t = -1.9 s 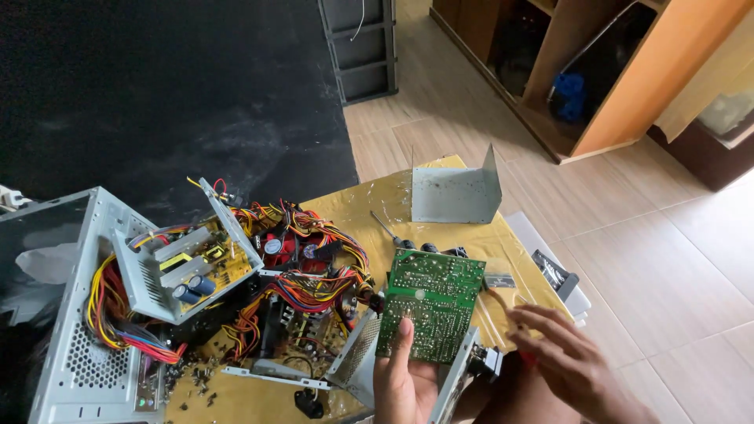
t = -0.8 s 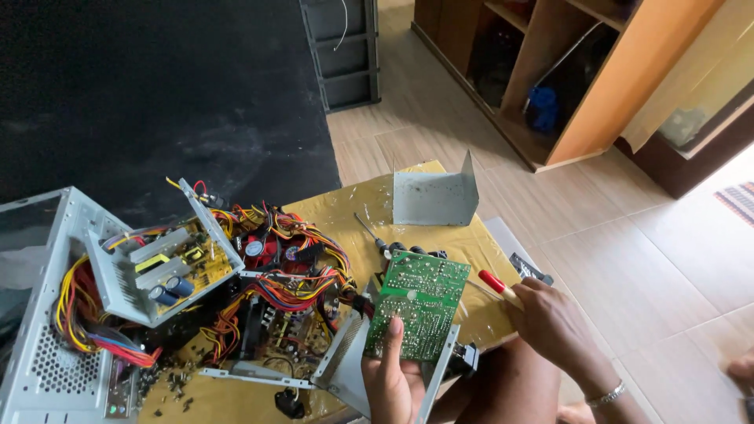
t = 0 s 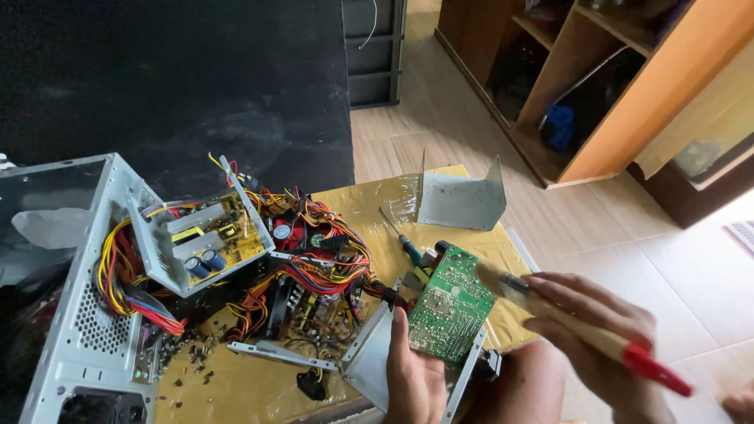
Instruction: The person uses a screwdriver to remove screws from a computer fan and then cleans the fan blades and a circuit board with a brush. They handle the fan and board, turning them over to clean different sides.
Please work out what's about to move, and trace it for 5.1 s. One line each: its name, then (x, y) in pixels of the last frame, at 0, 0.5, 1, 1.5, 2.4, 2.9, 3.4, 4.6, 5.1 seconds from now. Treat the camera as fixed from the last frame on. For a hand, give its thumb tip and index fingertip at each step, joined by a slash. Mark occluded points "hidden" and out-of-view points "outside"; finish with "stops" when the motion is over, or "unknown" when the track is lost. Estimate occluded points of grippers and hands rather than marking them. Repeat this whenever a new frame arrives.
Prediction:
paintbrush with red-tipped wooden handle: (577, 327) (475, 382) (495, 331) (503, 322) (478, 308) (466, 352) (466, 364) (463, 307) (429, 393)
left hand: (399, 312)/(426, 292) (390, 317)/(426, 300) (389, 318)/(420, 300) (386, 316)/(415, 297) (397, 315)/(426, 295) (394, 314)/(419, 300) (416, 339)/(405, 307) (395, 315)/(422, 294) (397, 315)/(429, 312)
right hand: (523, 325)/(529, 290) (440, 366)/(442, 343) (463, 340)/(463, 317) (464, 340)/(460, 331) (437, 325)/(434, 305) (447, 362)/(440, 345) (452, 376)/(439, 358) (436, 309)/(430, 283) (416, 395)/(410, 361)

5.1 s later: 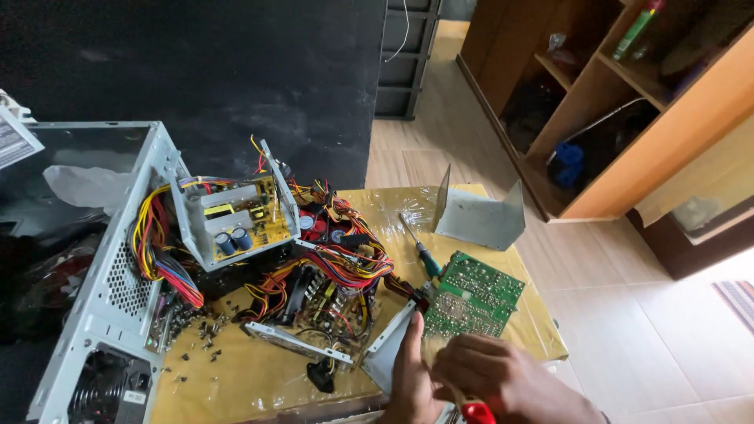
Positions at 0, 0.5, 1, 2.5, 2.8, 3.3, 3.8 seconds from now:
paintbrush with red-tipped wooden handle: (457, 386) (544, 313) (474, 380) (515, 321) (532, 311) (451, 378) (457, 329)
left hand: (414, 315)/(445, 316) (413, 313)/(437, 298) (414, 315)/(436, 303) (413, 308)/(437, 298) (411, 311)/(435, 298) (413, 310)/(440, 312) (410, 314)/(445, 309)
right hand: (446, 385)/(437, 355) (510, 331)/(501, 314) (466, 380)/(457, 357) (493, 341)/(474, 334) (499, 338)/(485, 314) (433, 376)/(433, 352) (432, 343)/(429, 321)

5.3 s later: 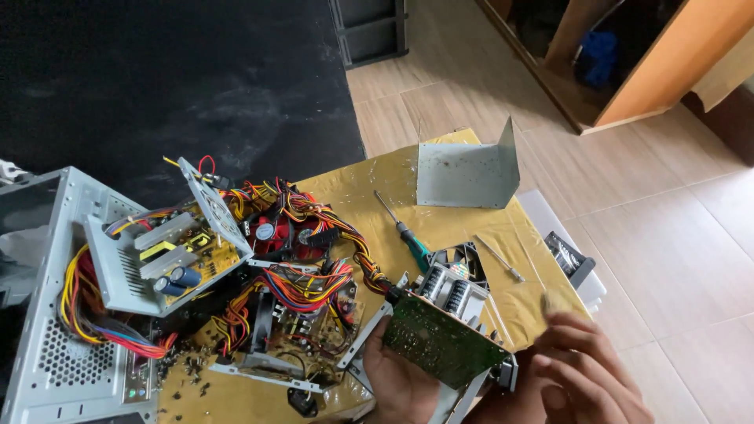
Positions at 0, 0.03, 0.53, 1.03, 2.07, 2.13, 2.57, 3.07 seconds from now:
green power supply circuit board: (448, 330) (446, 329) (440, 326) (402, 354) (392, 380) (398, 370) (395, 374) (401, 376)
paintbrush with red-tipped wooden handle: (563, 359) (573, 393) (538, 367) (512, 376) (416, 407) outside (454, 360) (457, 379)
left hand: (386, 320)/(406, 312) (386, 319)/(407, 309) (372, 341)/(389, 333) (407, 382)/(396, 348) outside/(399, 333) (400, 417)/(397, 340) outside/(392, 344) (399, 423)/(405, 339)
right hand: (544, 396)/(534, 355) (534, 395)/(529, 349) (481, 350)/(497, 339) (454, 422)/(449, 404) (356, 422)/(359, 401) outside/(336, 420) (384, 364)/(389, 345) (402, 374)/(438, 389)

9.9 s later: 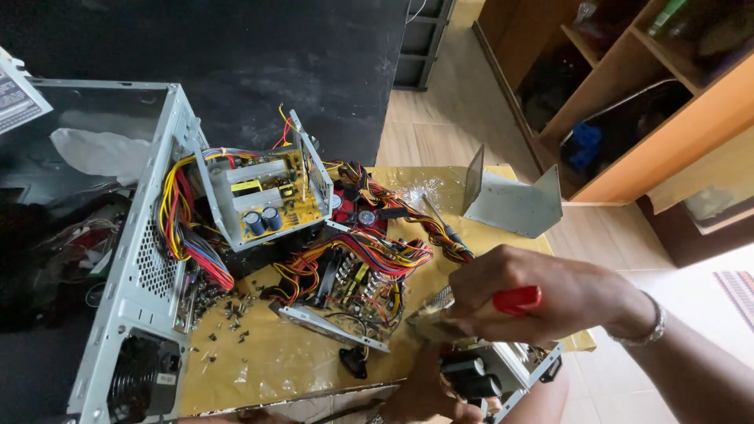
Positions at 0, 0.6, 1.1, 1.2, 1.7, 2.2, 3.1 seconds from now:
green power supply circuit board: (483, 365) (478, 357) (475, 349) (476, 348) (466, 327) (467, 327) (468, 336)
paintbrush with red-tipped wooden handle: (477, 316) (517, 321) (669, 371) (650, 420) outside (604, 369) (501, 335)
grey metal power supply base with socket: (489, 347) (483, 340) (488, 340) (489, 337) (483, 324) (483, 320) (480, 328)
left hand: (484, 415)/(472, 338) (480, 405)/(468, 325) (476, 403)/(470, 335) (471, 400)/(467, 335) (457, 374)/(452, 312) (459, 371)/(454, 309) (475, 379)/(435, 308)
right hand: (466, 331)/(483, 322) (496, 335)/(517, 335) (627, 376)/(614, 366) (612, 402)/(598, 396) outside (574, 364)/(563, 324) (475, 337)/(483, 305)

